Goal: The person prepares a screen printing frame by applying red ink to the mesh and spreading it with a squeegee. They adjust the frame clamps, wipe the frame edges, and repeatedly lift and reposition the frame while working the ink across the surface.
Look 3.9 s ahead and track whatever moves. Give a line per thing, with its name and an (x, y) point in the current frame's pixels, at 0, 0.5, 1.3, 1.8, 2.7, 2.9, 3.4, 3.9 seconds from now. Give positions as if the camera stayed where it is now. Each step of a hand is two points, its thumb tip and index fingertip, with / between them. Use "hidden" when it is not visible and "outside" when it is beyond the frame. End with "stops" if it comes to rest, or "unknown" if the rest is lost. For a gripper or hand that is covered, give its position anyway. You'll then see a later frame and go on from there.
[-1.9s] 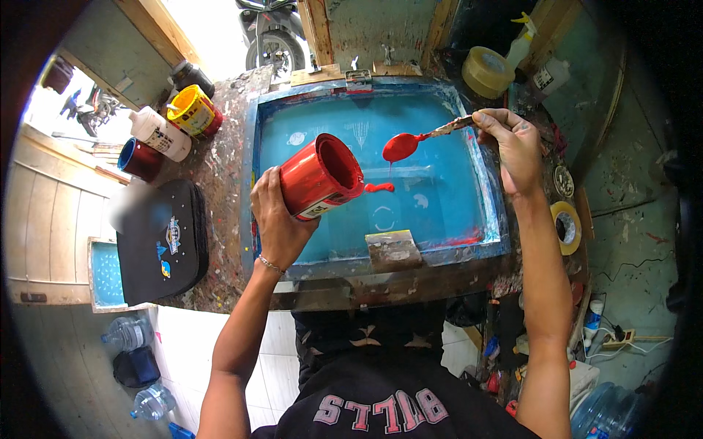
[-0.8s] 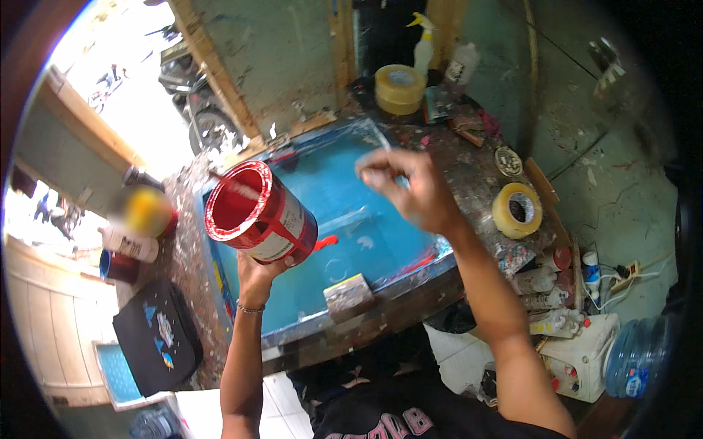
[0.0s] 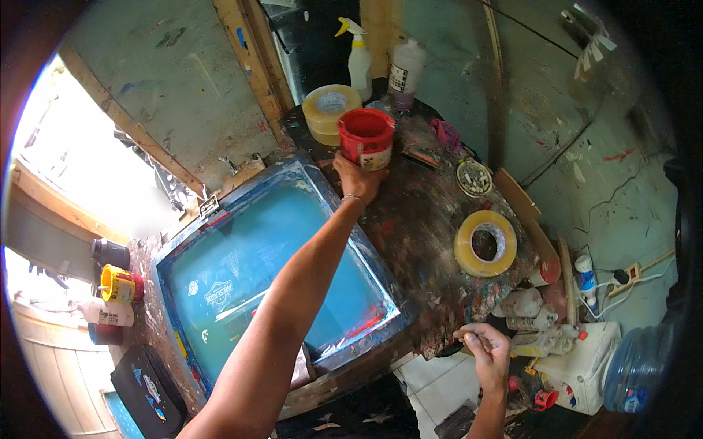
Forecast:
small wooden squeegee: (302, 367) (302, 367) (278, 342) (258, 302) (275, 301) (279, 301) (285, 303) (314, 296)
left hand: (387, 172)/(343, 148) (356, 210)/(350, 192) (272, 397)/(258, 382) (265, 402)/(250, 386) stops
right hand: (465, 336)/(461, 329) (420, 340)/(418, 329) (298, 333)/(284, 328) (279, 305)/(270, 284) (296, 301)/(288, 280) (298, 302)/(291, 279) (306, 301)/(299, 278) (333, 295)/(332, 272)

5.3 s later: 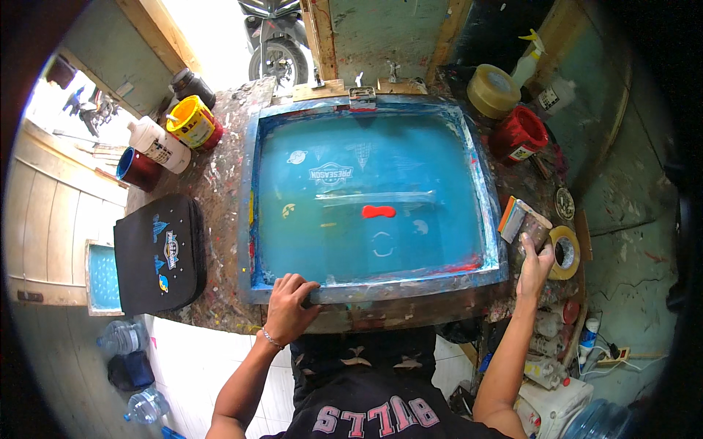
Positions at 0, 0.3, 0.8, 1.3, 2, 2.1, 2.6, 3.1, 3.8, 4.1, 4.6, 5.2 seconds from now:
small wooden squeegee: (524, 225) (525, 221) (515, 202) stops
metal clamp bolt: (359, 80) (359, 80) (359, 80) (359, 80) (356, 81) (355, 82) (353, 83) (350, 77) (356, 86) (354, 92) (356, 96) (359, 96)
left hand: (318, 308)/(317, 287) (321, 309)/(317, 286) (301, 252)/(292, 238) (262, 261)/(235, 232) (274, 263)/(248, 232) (275, 263)/(249, 231) (275, 260)/(249, 230) (338, 86)/(342, 77) (357, 78)/(358, 91) (358, 83)/(343, 96) (362, 84)/(344, 101) (366, 85)/(347, 101)
right hand: (527, 234)/(532, 226) (528, 230)/(534, 222) (519, 225)/(521, 204) (463, 141)/(467, 134) (370, 86)/(386, 79) (371, 87)/(389, 79) (369, 81)/(391, 83) (420, 103)/(431, 115) (459, 162)/(460, 173) (453, 166)/(456, 175) (446, 170)/(449, 180) (441, 172)/(443, 181)

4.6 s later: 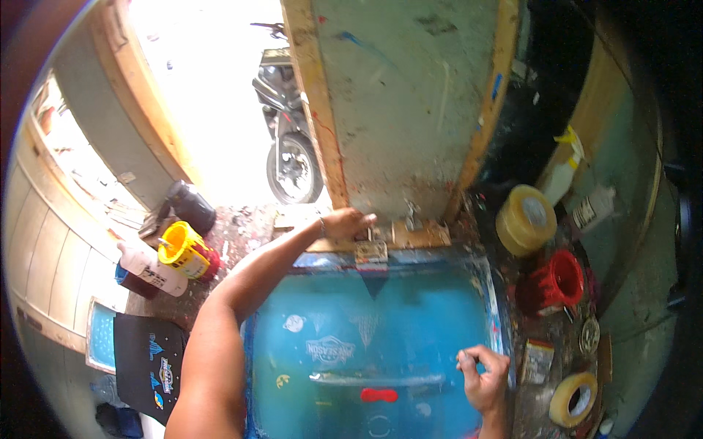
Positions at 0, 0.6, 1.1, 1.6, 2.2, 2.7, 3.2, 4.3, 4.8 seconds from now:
left hand: (376, 218)/(355, 235) (381, 218)/(359, 234) (391, 223)/(381, 225) (372, 219)/(364, 221) (378, 222)/(373, 216) (381, 219)/(366, 220) (387, 214)/(363, 196) (193, 438)/(203, 437) outside
right hand: (460, 352)/(463, 359) (454, 353)/(456, 359) (452, 356)/(454, 361) (455, 356)/(456, 361) (453, 360)/(455, 365) (461, 370)/(463, 374) (462, 374)/(463, 378) outside outside/(456, 438)

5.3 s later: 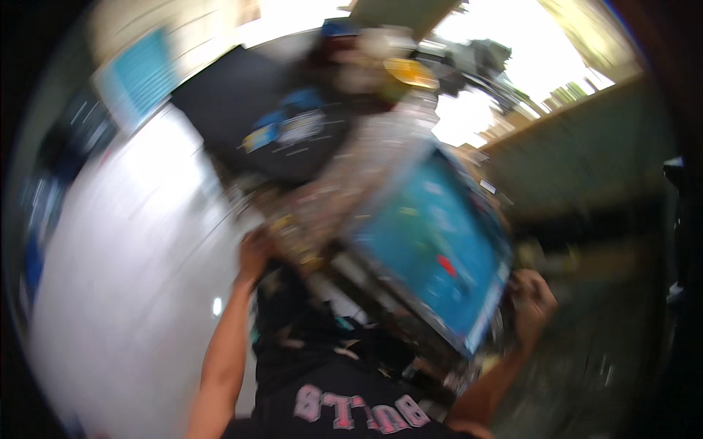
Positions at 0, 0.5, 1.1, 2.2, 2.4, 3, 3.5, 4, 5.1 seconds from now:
pink rag: hidden (547, 320) (528, 315) (532, 221) (516, 224) (503, 230) (502, 228) (493, 220) (494, 219)
left hand: (267, 242)/(270, 236) (250, 246)/(243, 244) (236, 256)/(232, 254) (377, 190)/(378, 189) (361, 190)/(359, 185) (334, 205)/(338, 179) (343, 207)/(346, 180) unknown
right hand: (522, 277)/(516, 277) (515, 340)/(513, 342) (524, 320)/(525, 319) (545, 218)/(544, 213) (523, 220)/(521, 215) (505, 229)/(504, 225) (502, 226)/(500, 224) (495, 220)/(493, 216) (495, 222)/(494, 218)

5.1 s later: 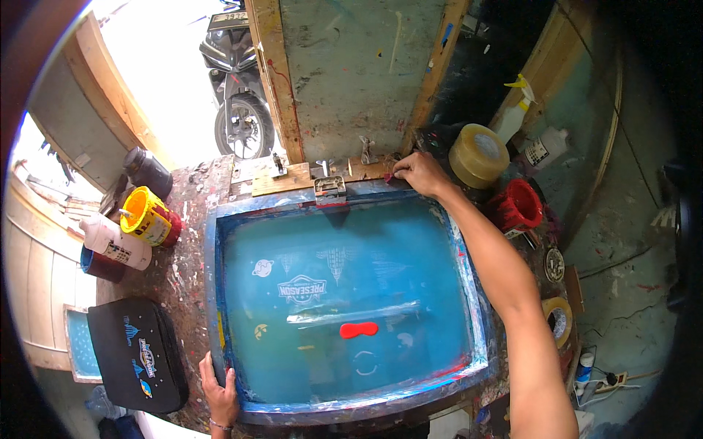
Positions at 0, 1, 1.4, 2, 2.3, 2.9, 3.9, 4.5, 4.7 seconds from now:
left hand: (230, 372)/(209, 350) (398, 181)/(402, 173) (374, 178)/(377, 176) (374, 177)/(383, 178) (379, 173)/(383, 175) (401, 158)/(401, 156) (206, 397)/(201, 389) (231, 411)/(210, 391) (254, 408)/(223, 384)
right hand: (397, 176)/(392, 171) (409, 178)/(406, 173) (403, 176)/(404, 171) (408, 178)/(405, 172) (406, 174)/(402, 167) (408, 176)/(406, 173) (323, 161)/(337, 159) (337, 158)/(345, 158) (345, 157)/(340, 159)

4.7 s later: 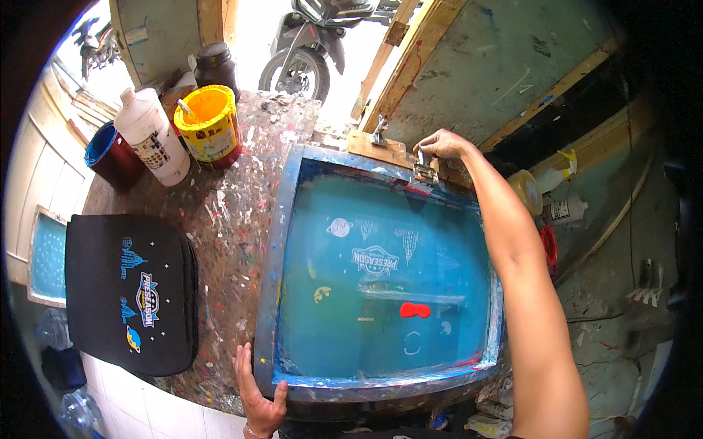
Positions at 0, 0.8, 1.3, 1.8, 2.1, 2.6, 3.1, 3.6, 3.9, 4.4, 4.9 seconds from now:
left hand: (283, 381)/(245, 348) (273, 378)/(242, 349) (277, 380)/(246, 350) (279, 381)/(247, 351) (283, 382)/(252, 352) (285, 384)/(255, 354) (284, 381)/(255, 352) (278, 385)/(249, 357) (274, 385)/(242, 358) (279, 381)/(252, 354) (288, 378)/(261, 352)
right hand: (419, 151)/(412, 151) (406, 146)/(419, 147) (409, 147)/(410, 149) (407, 154)/(428, 156) (419, 150)/(422, 144) (414, 154)/(424, 154) (420, 149)/(425, 145) (421, 146)/(419, 158) (413, 150)/(425, 162) (409, 149)/(429, 161) (420, 155)/(439, 160)

